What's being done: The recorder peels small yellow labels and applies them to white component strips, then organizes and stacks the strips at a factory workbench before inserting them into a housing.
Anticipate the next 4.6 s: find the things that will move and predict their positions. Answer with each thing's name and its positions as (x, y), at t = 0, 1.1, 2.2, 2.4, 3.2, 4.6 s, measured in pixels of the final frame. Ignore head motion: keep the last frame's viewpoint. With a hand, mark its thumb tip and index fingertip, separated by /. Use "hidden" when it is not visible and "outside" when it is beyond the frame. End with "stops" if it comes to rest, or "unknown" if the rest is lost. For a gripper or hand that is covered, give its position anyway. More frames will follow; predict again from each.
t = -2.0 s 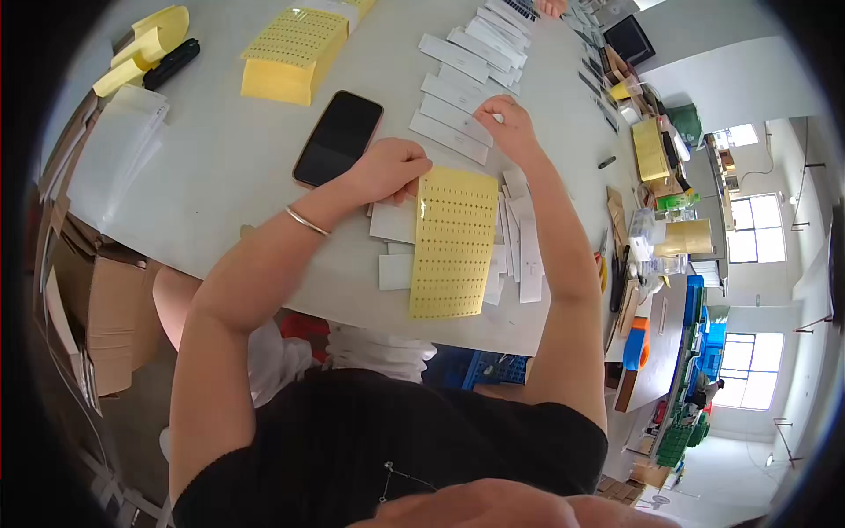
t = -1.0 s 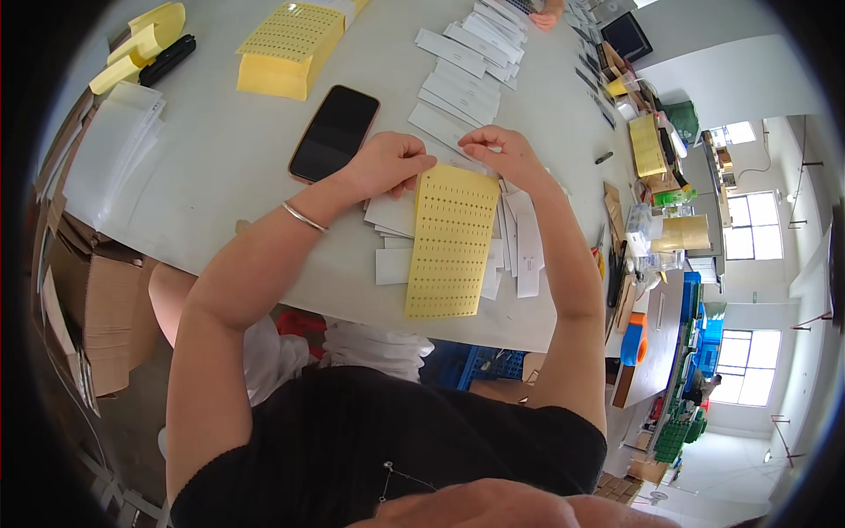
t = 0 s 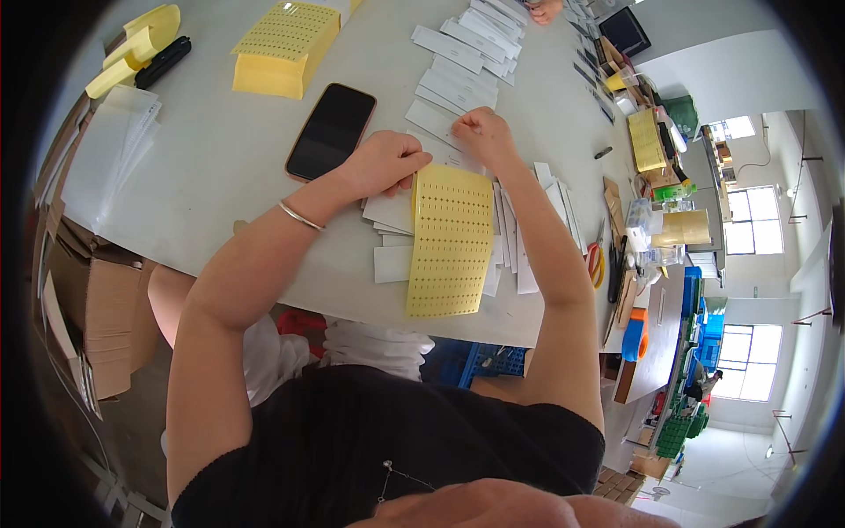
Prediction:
yellow label sheet: (450, 240) (450, 204) (416, 190) (417, 188) (417, 190) (427, 213)
left hand: (428, 158)/(409, 177) (421, 119)/(417, 129) (390, 125)/(399, 99) (388, 123)/(398, 95) (394, 122)/(404, 95) (421, 142)/(421, 140)
right hand: (454, 128)/(456, 127) (495, 156)/(498, 134) (459, 150)/(467, 128) (460, 148)/(466, 127) (460, 151)/(464, 131) (477, 155)/(471, 155)

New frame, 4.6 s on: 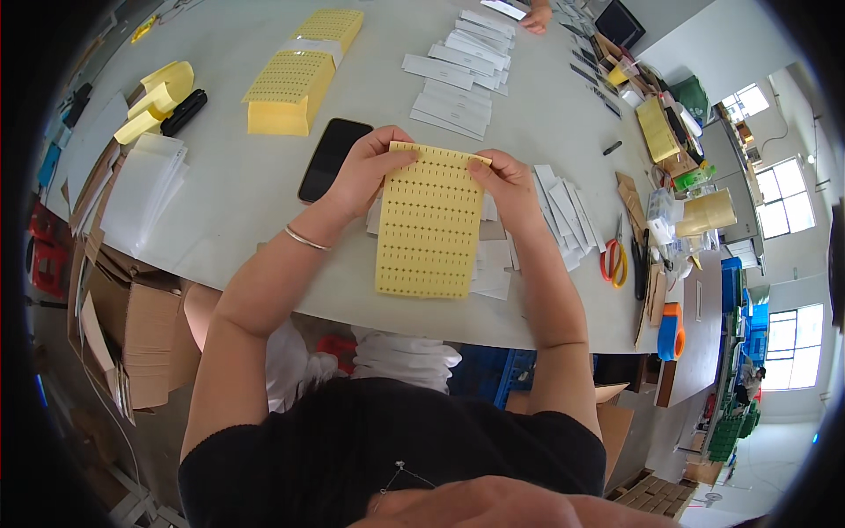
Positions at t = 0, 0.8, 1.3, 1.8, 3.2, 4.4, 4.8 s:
yellow label sheet: (429, 222) (414, 245) (415, 245) (415, 244) (418, 245) (398, 238) (360, 236)
white component strip: (450, 111) (450, 111) (450, 111) (440, 115) (440, 136) hidden hidden
left hand: (414, 156)/(414, 155) (426, 177)/(414, 179) (420, 177)/(412, 180) (422, 177)/(413, 180) (422, 176)/(414, 183) (398, 167)/(392, 171) (366, 160)/(360, 170)
right hand: (470, 163)/(466, 163) (454, 180)/(452, 171) (470, 116)/(470, 115) (451, 121)/(457, 101) (455, 133)/(457, 134) (428, 165)/(428, 152) (400, 178)/(410, 163)

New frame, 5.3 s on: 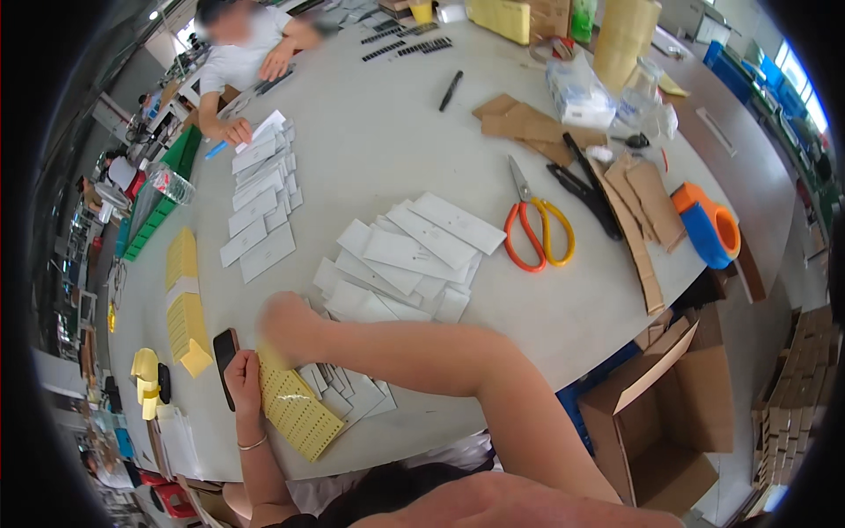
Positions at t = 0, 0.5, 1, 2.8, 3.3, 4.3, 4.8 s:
yellow label sheet: (296, 408) (317, 400) (315, 400) (316, 322) (289, 342) (308, 364) (313, 371)
white component strip: (267, 252) (267, 252) (267, 252) (267, 252) (267, 252) (267, 252) (285, 271)
left hand: (252, 354)/(258, 363) (275, 356)/(277, 358) (279, 357)/(281, 359) (270, 290)/(278, 296) (246, 309)/(254, 315) (278, 306)/(285, 307) (283, 317)/(293, 317)
right hand: (277, 340)/(275, 328) (299, 344)/(281, 324) (304, 342)/(284, 319) (321, 323)/(305, 304) (327, 320)/(307, 300) (286, 299)/(279, 295) (291, 264)/(295, 262)

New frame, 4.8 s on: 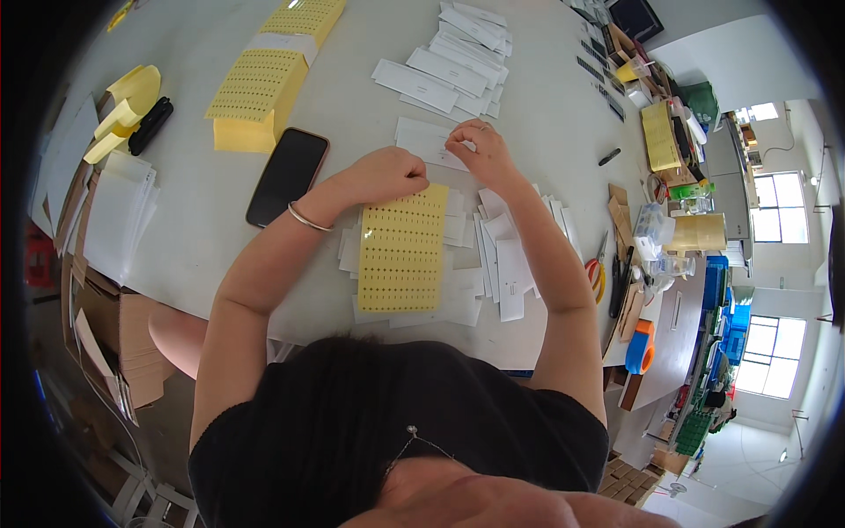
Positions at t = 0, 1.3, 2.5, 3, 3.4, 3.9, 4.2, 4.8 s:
yellow label sheet: (401, 248) (422, 242) (406, 245) (408, 247) (411, 247) (408, 250) (405, 255) (411, 249)
white component strip: (415, 86) (415, 86) (411, 88) (410, 111) (411, 121) stops
white component strip: hidden hidden hidden (411, 129) (421, 135) (421, 135) (421, 132) (440, 178)
right hand: (450, 146)/(451, 146) (439, 171)/(440, 165) (444, 135)/(439, 112) (445, 149)/(439, 122) (438, 187)/(434, 178) (433, 135)/(436, 131) (436, 147)/(436, 114) (452, 176)/(448, 174)

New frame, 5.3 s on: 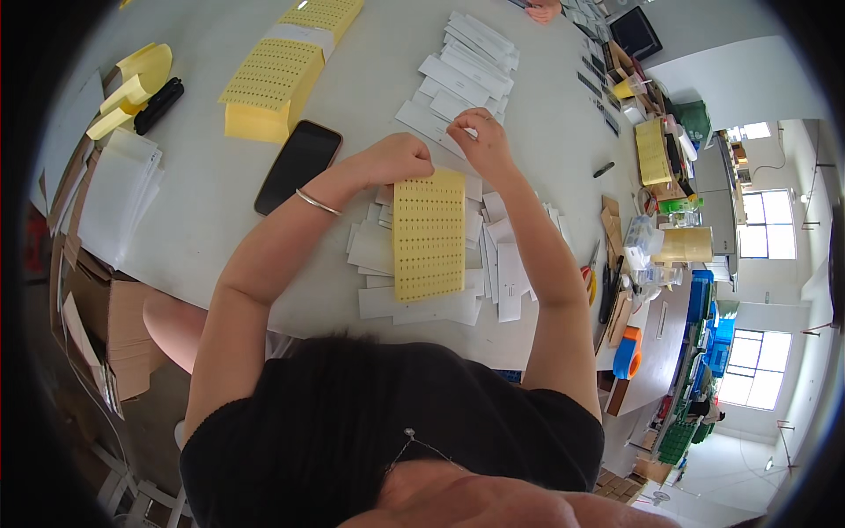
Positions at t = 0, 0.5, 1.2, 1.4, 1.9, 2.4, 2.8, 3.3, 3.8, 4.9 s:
yellow label sheet: (429, 235) (424, 248) (434, 241) (438, 231) (437, 238) (439, 238) (443, 231) (441, 227) (444, 236) (447, 229)
white component strip: (457, 111) (457, 111) (457, 111) (457, 111) (458, 113) (459, 168) hidden hidden hidden hidden
left hand: (429, 172)/(420, 180) (434, 189)/(419, 192) (433, 174)/(425, 183) (432, 171)/(424, 178) (436, 178)/(425, 185) (433, 177)/(426, 185) (432, 164)/(427, 173) (428, 168)/(423, 176) (437, 178)/(428, 186) (430, 171)/(425, 179)
right hand: (449, 131)/(454, 131) (441, 144)/(450, 116) (449, 180)/(451, 180) (472, 129)/(473, 128) (470, 126)/(477, 106) (461, 163)/(461, 156) (449, 166)/(452, 163) (463, 79)/(466, 83) (458, 100)/(468, 79) (486, 78)/(488, 78)

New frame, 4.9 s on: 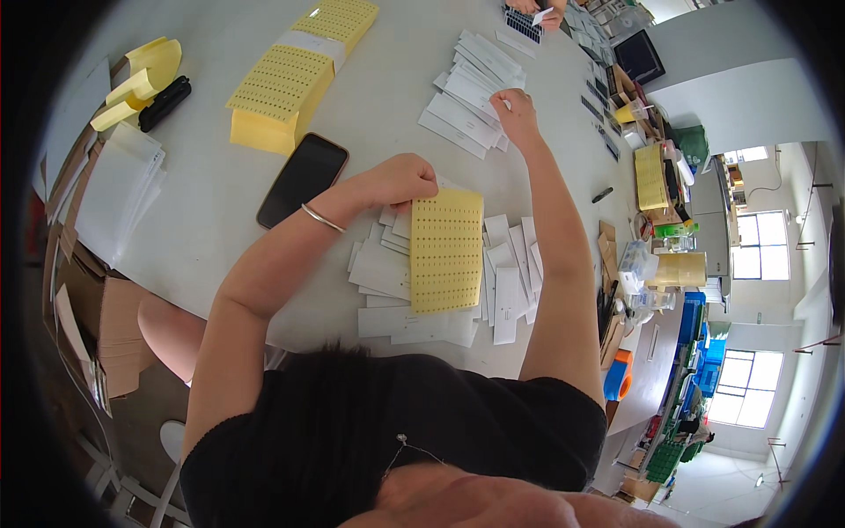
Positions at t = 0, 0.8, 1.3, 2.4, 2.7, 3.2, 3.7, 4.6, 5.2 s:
yellow label sheet: (446, 251) (449, 251) (452, 253) (457, 251) (454, 250) (455, 249) (452, 255) (462, 238) (457, 251)
white component strip: (471, 95) (462, 133) (437, 170) hidden hidden hidden hidden hidden hidden
white component strip: (452, 135) (452, 135) (452, 135) (445, 146) (445, 173) (445, 173) (445, 173) hidden hidden
white component strip: hidden hidden (450, 129) (450, 129) (450, 129) (450, 129) (440, 142) (443, 171) hidden
right hand: (491, 100)/(493, 101) (474, 130)/(474, 128) (450, 194)/(448, 189) (454, 166)/(464, 143) (453, 192)/(453, 184) (467, 134)/(469, 130) (455, 152)/(452, 145) (456, 171)/(459, 168) (459, 144)/(471, 123)

